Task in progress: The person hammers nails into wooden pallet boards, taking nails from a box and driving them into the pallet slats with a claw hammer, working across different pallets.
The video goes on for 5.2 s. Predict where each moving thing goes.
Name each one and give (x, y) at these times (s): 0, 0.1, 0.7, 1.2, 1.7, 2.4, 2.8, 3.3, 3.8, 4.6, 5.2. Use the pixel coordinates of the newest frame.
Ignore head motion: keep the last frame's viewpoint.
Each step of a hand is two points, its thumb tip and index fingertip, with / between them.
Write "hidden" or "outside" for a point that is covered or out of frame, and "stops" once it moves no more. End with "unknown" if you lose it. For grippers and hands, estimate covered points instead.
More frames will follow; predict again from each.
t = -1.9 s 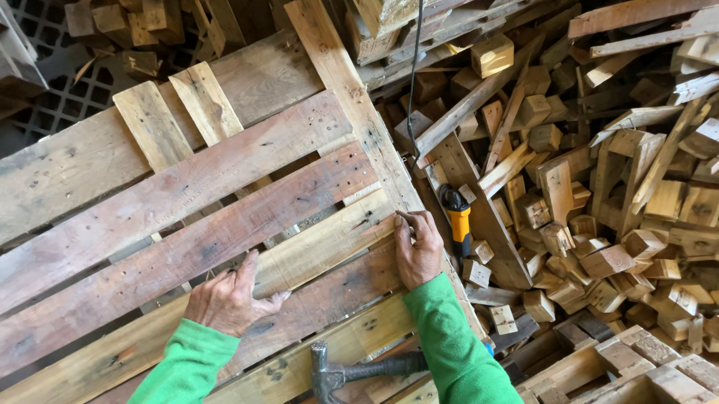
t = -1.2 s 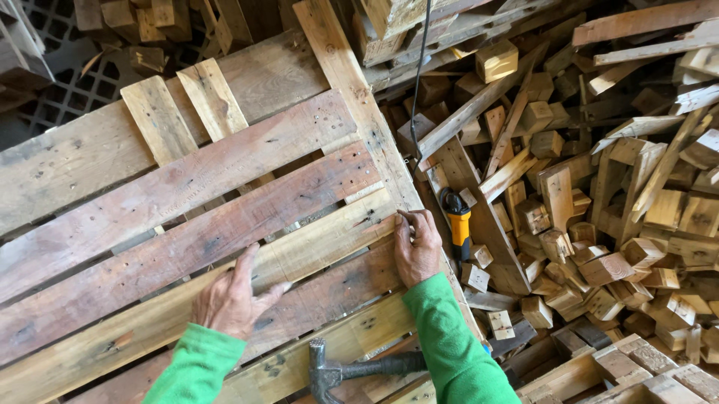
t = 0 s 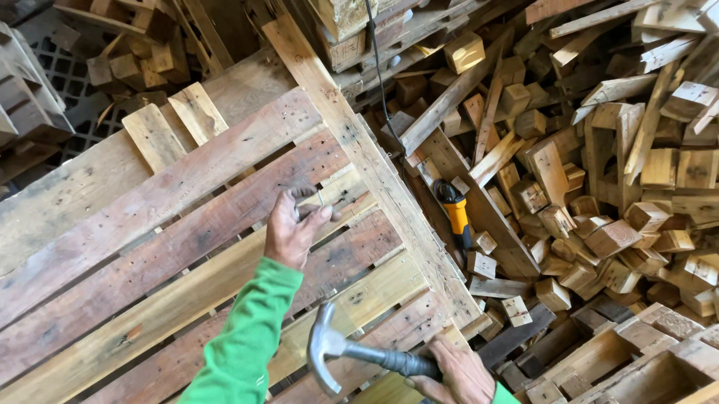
claw hammer: (362, 352) (387, 330) (413, 247) (433, 214) (425, 210) (603, 188) (414, 213) (401, 227) (419, 244) (441, 251) (443, 254)
steel nail: (318, 196) (329, 195) (353, 181) (358, 178) hidden hidden hidden hidden hidden hidden hidden
steel nail: hidden hidden hidden hidden hidden hidden hidden (323, 183) (342, 187) (364, 195) (368, 195)
left hand: (324, 209)/(318, 198) (335, 194)/(333, 189) (354, 187)/(352, 177) (355, 183)/(354, 175) (320, 175)/(314, 169) (318, 169)/(311, 156) (321, 170)/(315, 162) (330, 184)/(332, 182) (344, 193)/(343, 187) (366, 201)/(363, 193) (366, 203)/(366, 193)
right hand: (419, 385)/(426, 359) (417, 368)/(426, 356) (414, 295)/(417, 301) (435, 269)/(431, 275) (438, 260)/(436, 255) (566, 239)/(547, 232) (427, 252)/(429, 246) (411, 272)/(412, 276) (421, 285)/(421, 300) (437, 303)/(431, 284) (434, 302)/(432, 303)

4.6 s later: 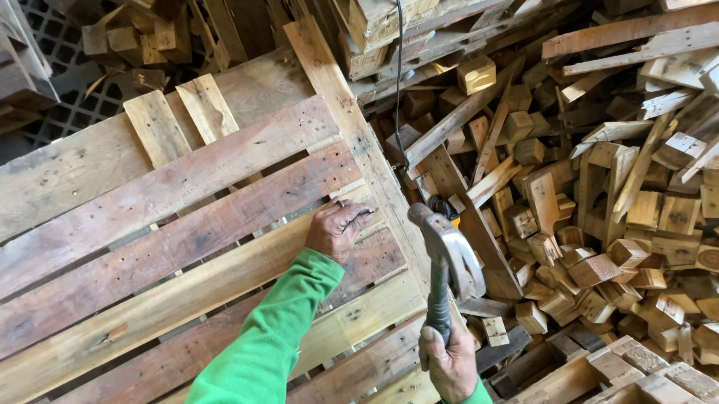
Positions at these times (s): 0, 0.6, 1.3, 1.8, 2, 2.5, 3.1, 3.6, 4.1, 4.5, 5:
claw hammer: (440, 278) (443, 283) (448, 248) (436, 246) (683, 337) (615, 212) (437, 241) (343, 290) (246, 320) (198, 363) (198, 363)
left hand: (370, 218)/(368, 209) (370, 221)/(372, 210) (329, 196)/(319, 155) (327, 198)/(324, 158) (326, 197)/(322, 158) (325, 195)/(320, 155) (326, 187)/(322, 149) (270, 331)/(263, 319) (263, 382)/(263, 369) outside outside
right hand: (431, 329)/(426, 308) (428, 328)/(425, 328) (452, 299)/(445, 310) (445, 288)/(439, 293) (640, 307)/(609, 302) (578, 309)/(537, 304) (444, 271)/(448, 271) (364, 323)/(370, 325) (289, 343)/(298, 316) outside/(219, 399) outside

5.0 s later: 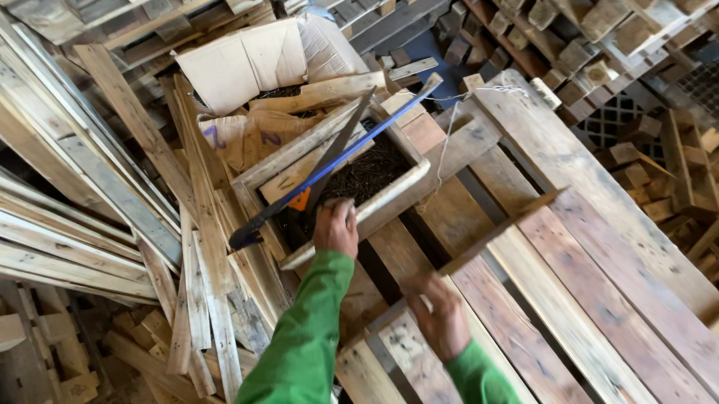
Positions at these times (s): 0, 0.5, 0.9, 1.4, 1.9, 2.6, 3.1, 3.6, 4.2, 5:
handful of dark nails: hidden hidden hidden (364, 188) (362, 182) (385, 230) outside outside outside outside
left hand: (354, 205)/(352, 200) (344, 195)/(342, 192) (344, 196)/(342, 193) (336, 186)/(334, 180) (338, 183)/(336, 175) (360, 214)/(386, 219) (506, 381)/(524, 378) outside outside outside
right hand: (411, 295)/(406, 283) (360, 199)/(361, 175) (364, 195)/(360, 184) (365, 179)/(364, 172) (359, 176)/(361, 173) (392, 222)/(388, 217) outside outside outside outside

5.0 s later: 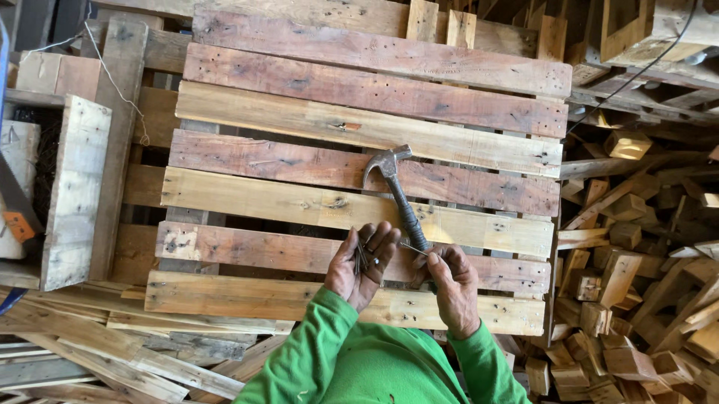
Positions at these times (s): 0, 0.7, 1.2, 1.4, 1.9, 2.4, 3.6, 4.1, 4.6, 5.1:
claw hammer: (401, 204) (401, 204) (401, 204) (409, 202) (353, 163) (298, 128) (310, 124) (313, 119) (294, 127) (278, 106)
handful of dark nails: (363, 256) (380, 249) (372, 256) (315, 210) (180, 87) (196, 88) (182, 71) (179, 73) (195, 66) (195, 64)
steel nail: (412, 249) (399, 248) (391, 248) (324, 202) hidden hidden hidden hidden (206, 52) (210, 50)
left hand: (353, 235)/(371, 234) (384, 223)/(393, 237) (384, 250)/(387, 257) (319, 206)/(324, 203) (184, 79)/(188, 87) (201, 82)/(197, 86) (185, 59)/(185, 68) (182, 63)/(183, 70) (205, 52)/(202, 48) (212, 56)/(207, 48)
right hand: (432, 256)/(426, 259) (425, 242)/(424, 247) (396, 242)/(398, 237) (414, 240)/(442, 218) (353, 194)/(364, 194) (312, 170)/(318, 183) (323, 156)/(327, 177) (328, 156)/(336, 176) (307, 166)/(320, 174) (295, 146)/(310, 160)

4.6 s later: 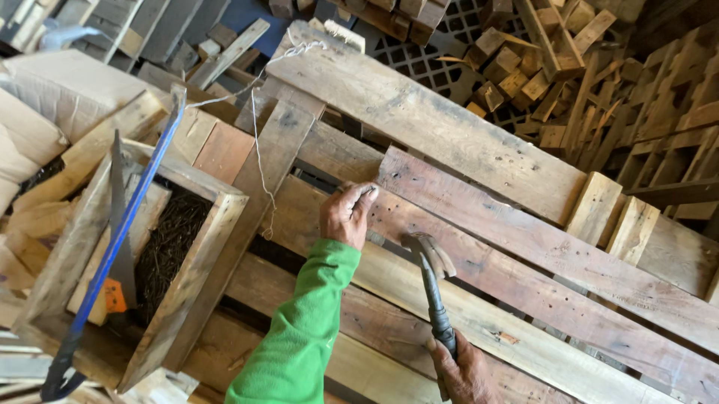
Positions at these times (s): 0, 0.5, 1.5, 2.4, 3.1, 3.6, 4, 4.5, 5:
claw hammer: (434, 297) (434, 280) (422, 237) (444, 307) (427, 300) (405, 308) (419, 302) (434, 282) (440, 269)
left hand: (372, 189)/(370, 183) (376, 193)/(375, 184) (377, 193)/(379, 185) (375, 182)/(367, 187) (371, 188)/(362, 190) (365, 197)/(366, 193) (373, 183)/(370, 183) (370, 181)/(371, 182) (346, 184)/(331, 184)
right hand: (429, 338)/(432, 340) (428, 320)/(436, 335) (430, 280)/(443, 289) (438, 349)/(438, 354) (429, 342)/(434, 351) (415, 358)/(418, 355) (420, 349)/(422, 357) (433, 319)/(439, 330) (441, 312)/(442, 326)

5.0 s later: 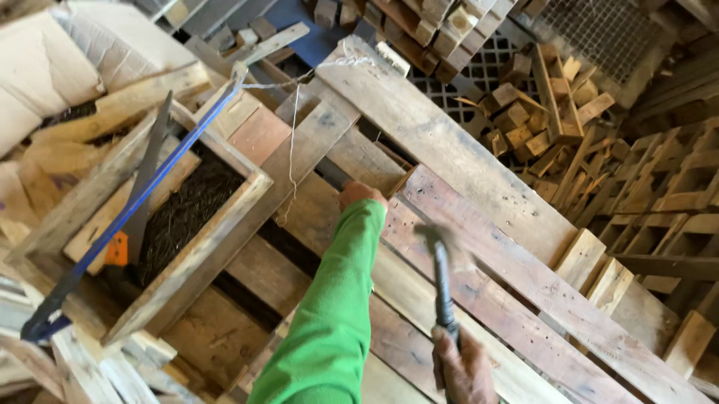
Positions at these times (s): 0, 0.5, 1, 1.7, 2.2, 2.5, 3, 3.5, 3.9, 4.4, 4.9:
claw hammer: (444, 290) (467, 245) (464, 246) (465, 238) (444, 257) (660, 302) (441, 275) (464, 289) (449, 299) (466, 277) (635, 389)
handful of dark nails: hidden hidden hidden hidden (344, 199) (328, 212) (348, 242) (355, 210) (357, 209) (346, 207) (336, 205)
steel nail: hidden hidden hidden hidden hidden hidden hidden (375, 213) (375, 200) (390, 211) hidden
left hand: (369, 194)/(354, 191) (363, 185)/(353, 182) (358, 178)/(345, 178) (346, 176)/(337, 179) (337, 178)/(352, 176) (325, 192)/(333, 185) (347, 218)/(353, 227) (369, 204)/(371, 205) (376, 207)/(377, 203) (387, 214)/(386, 207) (341, 193)/(341, 184)
right hand: (440, 328)/(436, 343) (461, 288)/(459, 306) (463, 288)/(463, 304) (479, 282)/(476, 291) (451, 281)/(460, 302) (591, 301)/(559, 288) (444, 315)/(442, 314) (443, 343)/(438, 340) (433, 345)/(431, 340) (446, 332)/(436, 335) (545, 384)/(559, 357)

